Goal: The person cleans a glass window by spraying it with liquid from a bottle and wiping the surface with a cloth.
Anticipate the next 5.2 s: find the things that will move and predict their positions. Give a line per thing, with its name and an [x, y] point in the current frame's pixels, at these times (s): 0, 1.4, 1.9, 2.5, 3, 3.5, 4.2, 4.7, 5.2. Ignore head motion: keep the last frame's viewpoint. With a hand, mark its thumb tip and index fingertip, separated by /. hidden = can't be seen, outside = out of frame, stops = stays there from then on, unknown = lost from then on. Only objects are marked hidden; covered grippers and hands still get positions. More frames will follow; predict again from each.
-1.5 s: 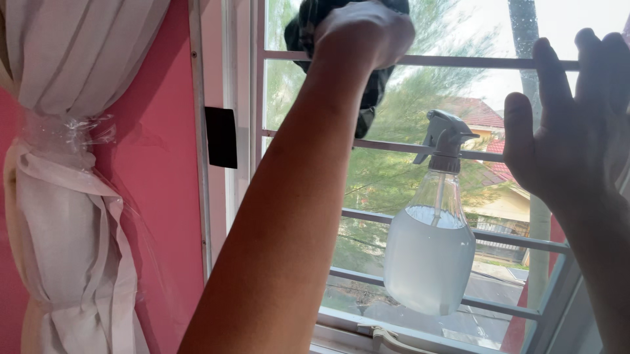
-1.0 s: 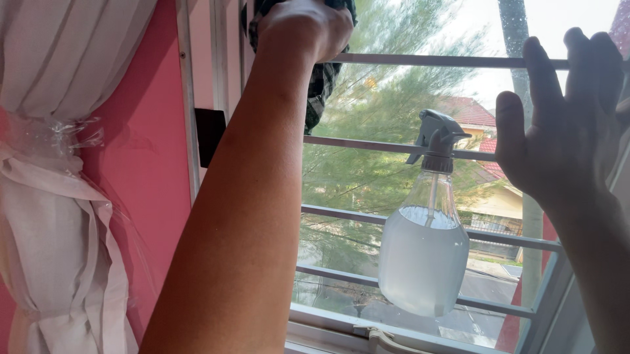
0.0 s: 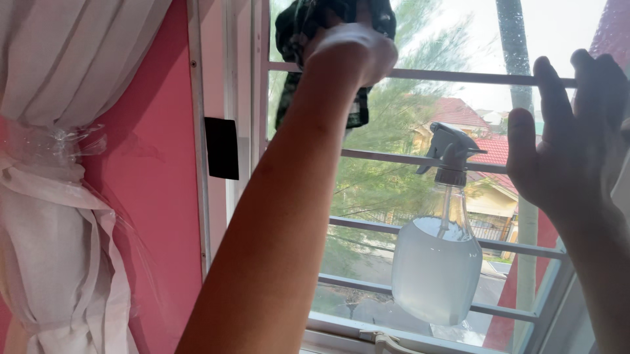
dark plaid cloth: [330, 44] [346, 63] [320, 51] [338, 98] [347, 67] [326, 40] [310, 37] [311, 34] [366, 40]
clear spray bottle with grey trigger: [439, 246] [439, 246] [439, 246] [439, 246] [439, 246] [432, 242] [498, 204] [547, 236] [512, 239]
left hand: [370, 47]/[355, 47] [382, 69]/[381, 62] [346, 36]/[331, 33] [353, 58]/[332, 63] [385, 62]/[373, 62] [361, 40]/outside [338, 38]/outside [341, 39]/outside [405, 41]/outside
right hand: [522, 123]/[548, 83] [524, 123]/[546, 83] [516, 119]/[544, 77] [523, 125]/[546, 84] [523, 137]/[549, 92] [416, 160]/[440, 195] [530, 81]/[510, 52] [568, 105]/[540, 94] [524, 119]/[503, 121]

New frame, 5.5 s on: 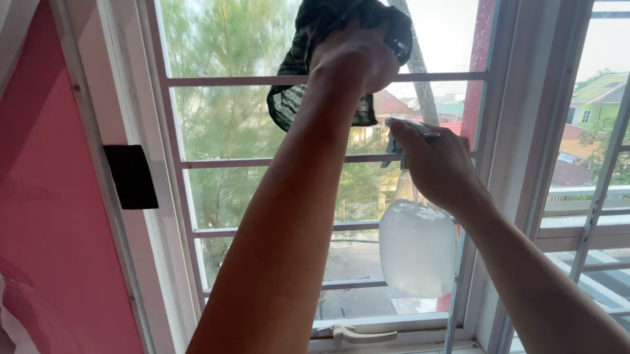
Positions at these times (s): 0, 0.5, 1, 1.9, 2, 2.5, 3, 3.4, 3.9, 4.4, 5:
dark plaid cloth: [340, 51] [334, 73] [277, 74] [338, 56] [339, 67] [280, 77] [270, 56] [333, 51] [318, 69] [253, 63] [309, 49]
left hand: [379, 59]/[381, 13] [372, 67]/[359, 72] [295, 61]/[306, 26] [382, 61]/[381, 18] [385, 62]/[379, 39] [298, 63]/[303, 46] [305, 58]/outside [369, 53]/[381, 2] [353, 67]/[360, 41] [283, 64]/[293, 22] [346, 51]/[358, 7]
right hand: [399, 122]/[402, 152] [395, 135]/[397, 161] [407, 149]/[407, 156] [439, 145]/[439, 157] [440, 147]/[441, 158] [440, 146]/[438, 162] [439, 146]/[442, 163] [440, 146]/[440, 160] [440, 146]/[444, 162] [439, 147]/[441, 149] [434, 123]/[470, 63]

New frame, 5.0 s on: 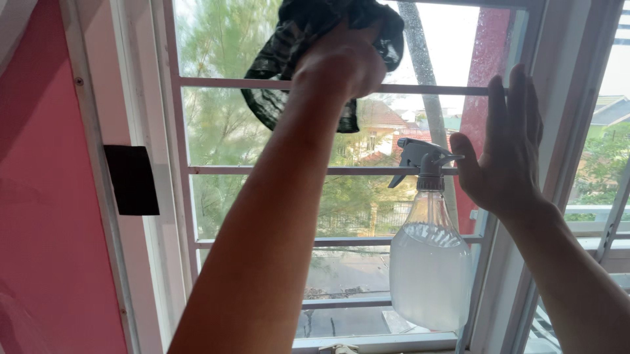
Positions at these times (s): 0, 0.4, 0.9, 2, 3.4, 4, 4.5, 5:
dark plaid cloth: [325, 54] [365, 74] [314, 82] [370, 64] [355, 51] [328, 80] [265, 66] [335, 52]
left hand: [364, 59]/[378, 14] [413, 74]/[394, 74] [337, 63]/[326, 75] [422, 80]/[420, 64] [399, 60]/[409, 32] [388, 80]/[370, 86] [296, 61]/[297, 71] [383, 58]/[389, 30]
right hand: [456, 136]/[497, 77] [462, 138]/[501, 83] [465, 138]/[498, 84] stops

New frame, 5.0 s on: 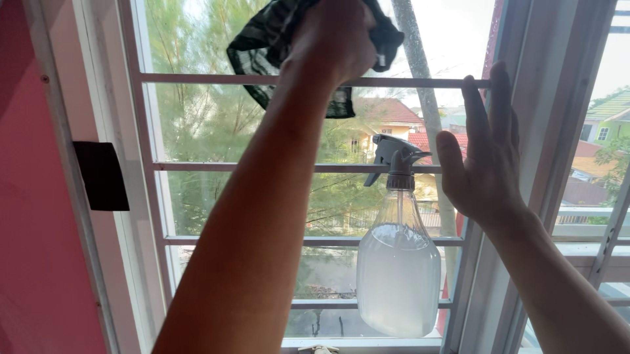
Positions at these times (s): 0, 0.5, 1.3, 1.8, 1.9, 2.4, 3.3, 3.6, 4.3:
dark plaid cloth: [310, 47] [302, 73] [259, 57] [341, 58] [338, 65] [273, 80] [353, 63] [349, 71] [252, 84]
left hand: [359, 53]/[365, 23] [350, 67]/[335, 60] [298, 53]/[307, 23] [388, 68]/[388, 41] [385, 67]/[380, 52] [312, 68]/[312, 75] [403, 70]/[398, 59] [406, 73]/[389, 83] [284, 63]/[285, 77]
right hand: [444, 133]/[470, 80] [445, 134]/[471, 80] [441, 138]/[470, 77] [447, 137]/[474, 80] [452, 140]/[477, 84] [505, 145]/[514, 110] [492, 169]/[505, 106] [486, 165]/[508, 111] [494, 163]/[515, 126]

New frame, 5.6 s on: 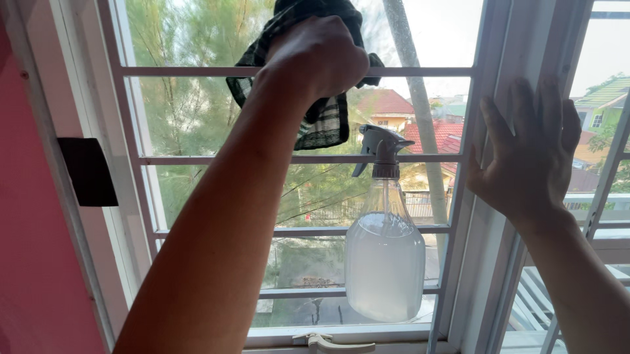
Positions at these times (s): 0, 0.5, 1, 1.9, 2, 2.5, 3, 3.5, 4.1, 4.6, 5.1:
dark plaid cloth: [307, 69] [260, 69] [328, 45] [264, 69] [257, 68] [307, 42] [316, 70] [264, 73] [296, 52] [342, 72] [360, 62]
left hand: [351, 58]/[339, 72] [289, 50]/[293, 57] [382, 43]/[377, 39] [299, 56]/[296, 68] [293, 52]/[294, 65] [358, 42]/[360, 34] [372, 53]/[354, 69] [296, 45]/[293, 67] [343, 45]/[337, 43] [380, 22]/[370, 29] outside/[286, 0]
right hand: [475, 143]/[492, 110] [475, 143]/[494, 109] [475, 143]/[491, 104] [475, 146]/[493, 110] [475, 147]/[493, 109] [477, 147]/[494, 107] [478, 148]/[493, 111] [478, 147]/[492, 111] [495, 114]/[498, 87] [371, 40]/[379, 34] [311, 49]/[323, 4]

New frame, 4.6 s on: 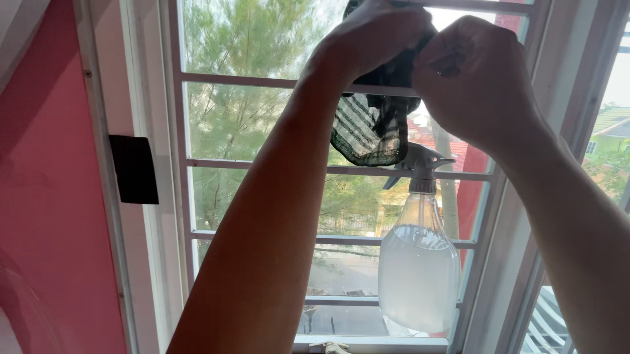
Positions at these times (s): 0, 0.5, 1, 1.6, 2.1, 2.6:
dark plaid cloth: [379, 88] [397, 81] [471, 68] [429, 105] hidden hidden
left hand: [421, 46]/[409, 51] [335, 9]/[335, 20] [260, 55]/[249, 62] [260, 60]/[250, 43] unknown
right hand: [420, 63]/[427, 58] [353, 65]/[367, 25] [420, 46]/[429, 26] [416, 70]/[435, 54] unknown

